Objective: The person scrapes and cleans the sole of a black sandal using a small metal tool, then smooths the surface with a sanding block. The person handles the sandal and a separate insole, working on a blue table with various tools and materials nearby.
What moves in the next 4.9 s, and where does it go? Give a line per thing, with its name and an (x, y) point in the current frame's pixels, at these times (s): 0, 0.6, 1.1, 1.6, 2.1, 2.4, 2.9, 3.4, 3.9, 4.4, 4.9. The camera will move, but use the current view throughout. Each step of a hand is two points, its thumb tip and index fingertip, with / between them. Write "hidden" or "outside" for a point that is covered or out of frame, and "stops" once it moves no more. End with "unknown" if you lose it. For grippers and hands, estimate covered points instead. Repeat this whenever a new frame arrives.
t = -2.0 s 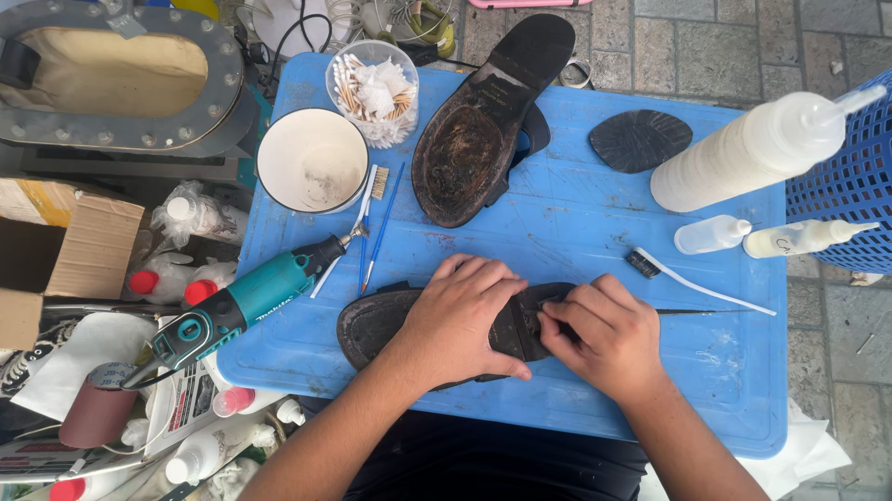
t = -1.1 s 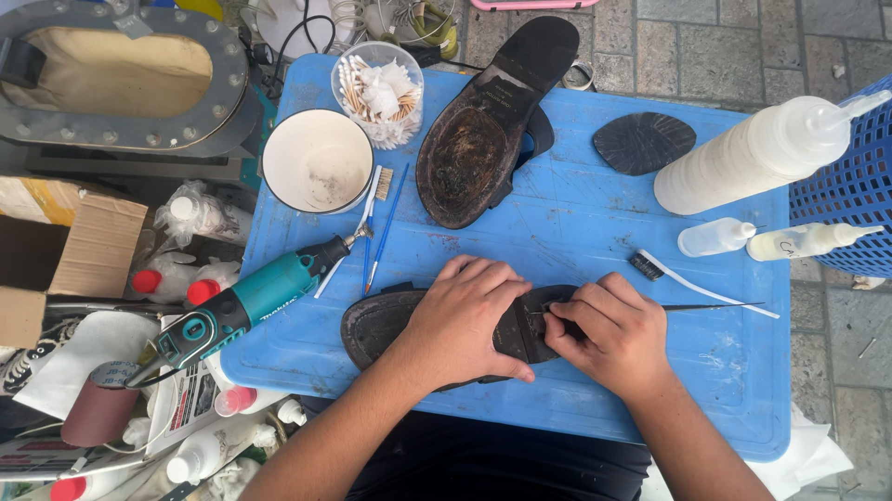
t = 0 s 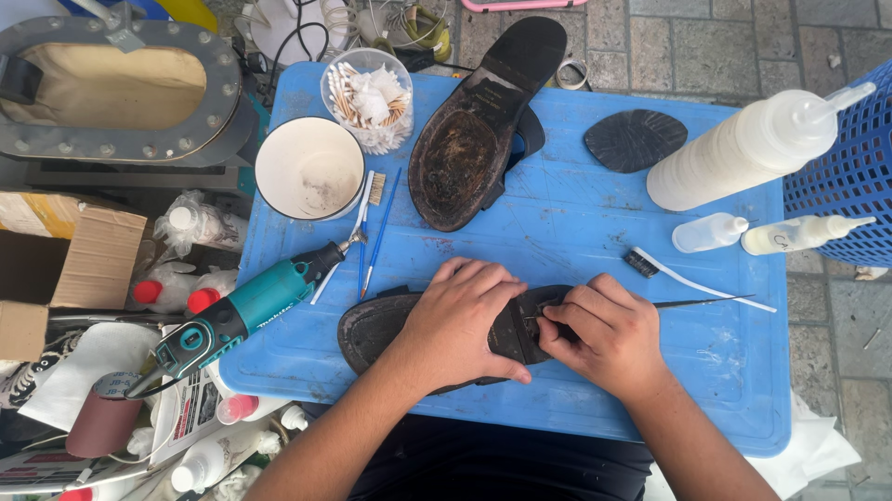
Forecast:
thin metal scraping knife: (643, 306) (645, 304) (646, 306) (646, 306) (647, 307) (651, 308) (662, 301) (664, 299) (652, 296) (661, 281) (644, 293)
left hand: (526, 392)/(519, 288) (526, 390)/(522, 287) (524, 390)/(521, 287) (526, 390)/(522, 285) (525, 391)/(521, 287) (528, 391)/(521, 287) (538, 298)/(517, 295) (537, 302)/(523, 294) (541, 326)/(517, 297) (537, 385)/(565, 351) (543, 383)/(539, 364)
right hand: (544, 319)/(552, 311) (545, 313)/(551, 308) (548, 315)/(555, 312) (548, 315)/(555, 312) (550, 319)/(556, 315) (552, 324)/(558, 318) (587, 285)/(597, 280) (601, 270)/(603, 259) (601, 266)/(611, 260) (611, 259)/(614, 249) (602, 267)/(602, 257)

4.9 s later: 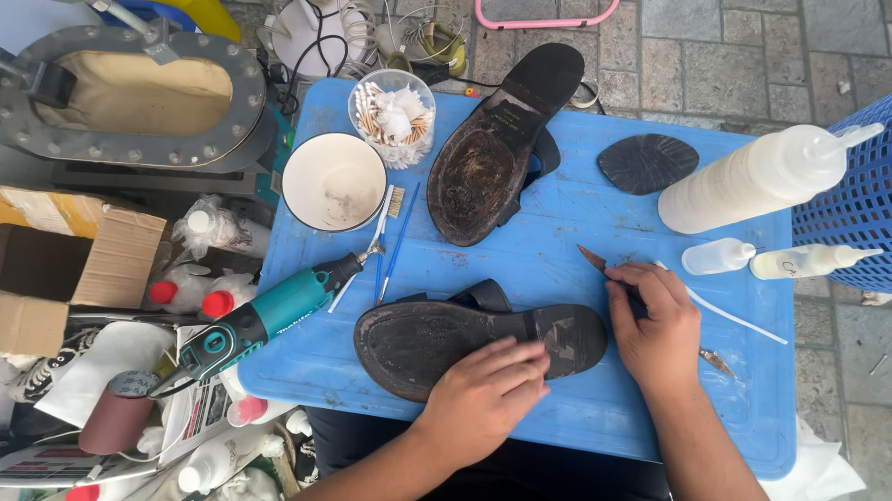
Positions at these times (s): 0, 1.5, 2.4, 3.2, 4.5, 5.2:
black sandal with dark scuffed sole: (479, 345) (477, 356) (508, 380) (553, 379) (537, 375) (538, 378)
left hand: (550, 397)/(546, 377) (469, 332)/(446, 297) (489, 329)/(475, 254) (544, 318)/(558, 274) (506, 241)/(491, 175) (633, 177)/(630, 165)
right hand: (612, 282)/(612, 272) (606, 294)/(609, 287) (572, 359)/(564, 333) (580, 283)/(567, 293) (567, 288)/(554, 266) (562, 299)/(559, 271)

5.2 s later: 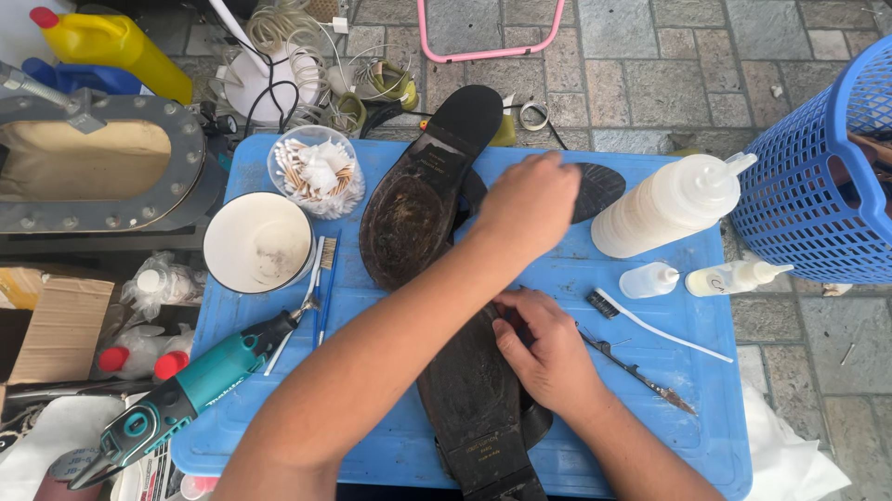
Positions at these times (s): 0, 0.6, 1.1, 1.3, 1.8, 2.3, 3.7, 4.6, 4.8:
black oval sole patch: (585, 189) (559, 216) (550, 234) (532, 259) (523, 276) (521, 290) (533, 272) (447, 220) (455, 205)
left hand: (563, 195)/(560, 184) (583, 231)/(576, 166) (573, 207)/(557, 192) (530, 207)/(526, 222) (518, 245)/(518, 214) (494, 218)/(494, 222) (414, 221)/(403, 200) (393, 242)/(392, 206) (393, 243)/(396, 205)
right hand: (498, 326)/(494, 298) (508, 318)/(509, 294) (557, 285)/(557, 259) (547, 285)/(536, 278) (544, 291)/(532, 288) (548, 294)/(539, 298) (556, 292)/(566, 271) (457, 230)/(467, 193) (461, 216)/(476, 182)

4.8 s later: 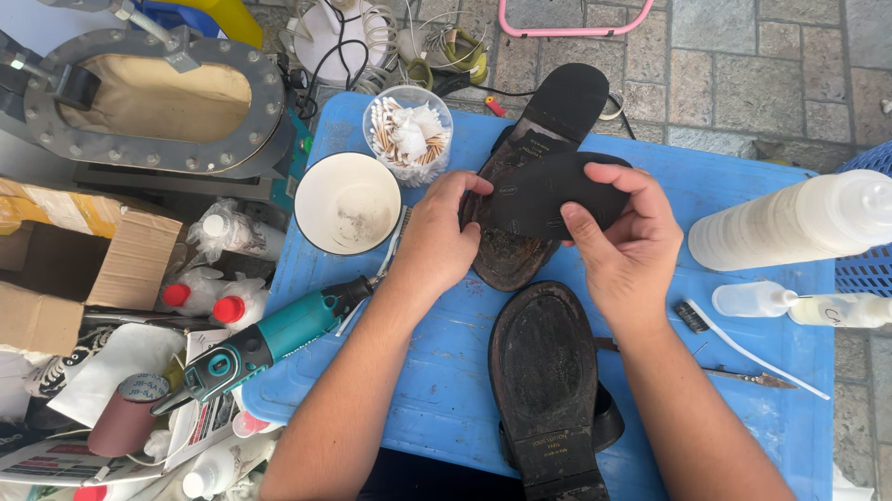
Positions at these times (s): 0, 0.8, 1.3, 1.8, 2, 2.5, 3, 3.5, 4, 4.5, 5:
black oval sole patch: (556, 196) (650, 185) (661, 181) (675, 179) stops
left hand: (473, 227)/(483, 189) (575, 230)/(575, 215) (633, 216)/(660, 195) (598, 182)/(609, 174) (515, 265)/(525, 250) (528, 338)/(525, 294) (552, 324)/(575, 278) (565, 323)/(591, 299) (571, 321)/(598, 282) (559, 323)/(569, 293) (569, 308)/(561, 296)
right hand: (561, 209)/(584, 175) (669, 222)/(643, 225) (652, 238)/(632, 226) (585, 274)/(575, 265) (577, 293)/(560, 279) (603, 302)/(587, 274) (616, 318)/(619, 274) (615, 320)/(617, 283) (611, 320)/(604, 303) (596, 329)/(593, 296) (593, 327)/(590, 296)

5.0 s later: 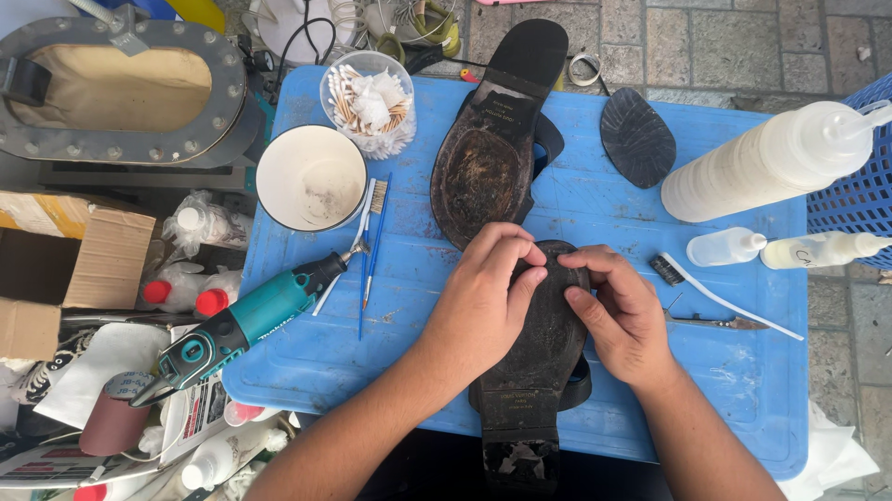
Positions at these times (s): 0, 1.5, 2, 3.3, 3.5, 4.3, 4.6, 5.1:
black sandal with dark scuffed sole: (525, 366) (525, 369) (523, 369) (513, 380) (500, 377) (511, 366) stops
thin metal scraping knife: (672, 319) (672, 319) (672, 319) (666, 322) (667, 324) (661, 337) (657, 333) (644, 331)
left hand: (542, 276)/(533, 264) (556, 282)/(551, 269) (547, 297)/(553, 280) (534, 289)/(522, 248) (547, 270)/(544, 245) (514, 261)/(523, 242) (522, 330)/(513, 238) (526, 342)/(512, 244)
right hand: (570, 295)/(565, 264) (585, 293)/(599, 257) (584, 300)/(610, 265) (598, 323)/(602, 295) (598, 329)/(599, 310) (603, 316)/(617, 295) (572, 301)/(574, 280) (556, 292)/(565, 290)

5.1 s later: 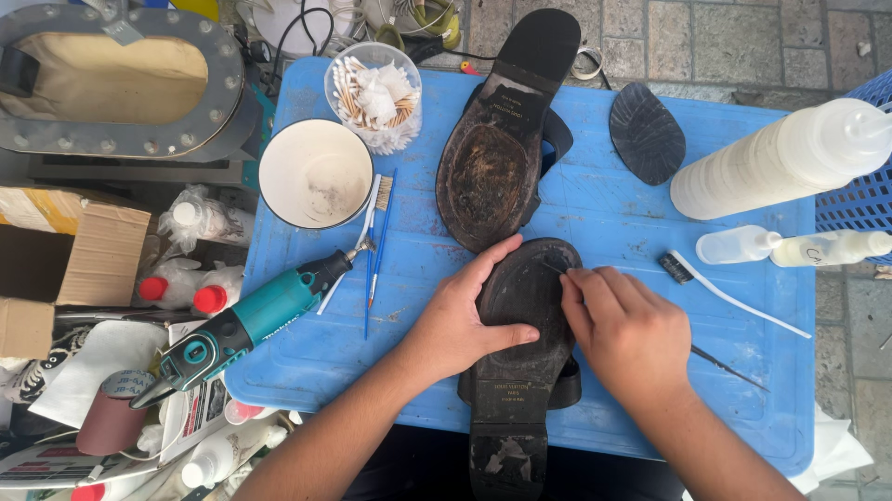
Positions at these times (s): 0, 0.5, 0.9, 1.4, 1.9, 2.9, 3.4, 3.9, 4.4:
thin metal scraping knife: (656, 328) (641, 331) (636, 338) (635, 335) (638, 331) (635, 331) (634, 329) (638, 331) (633, 339)
right hand: (567, 290)/(576, 287) (554, 291)/(567, 292) (551, 293)/(566, 296) (554, 290)/(567, 292) (555, 290)/(566, 290) (549, 297)/(563, 302) (550, 298)/(561, 291) (554, 301)/(559, 288) (553, 312)/(553, 300)

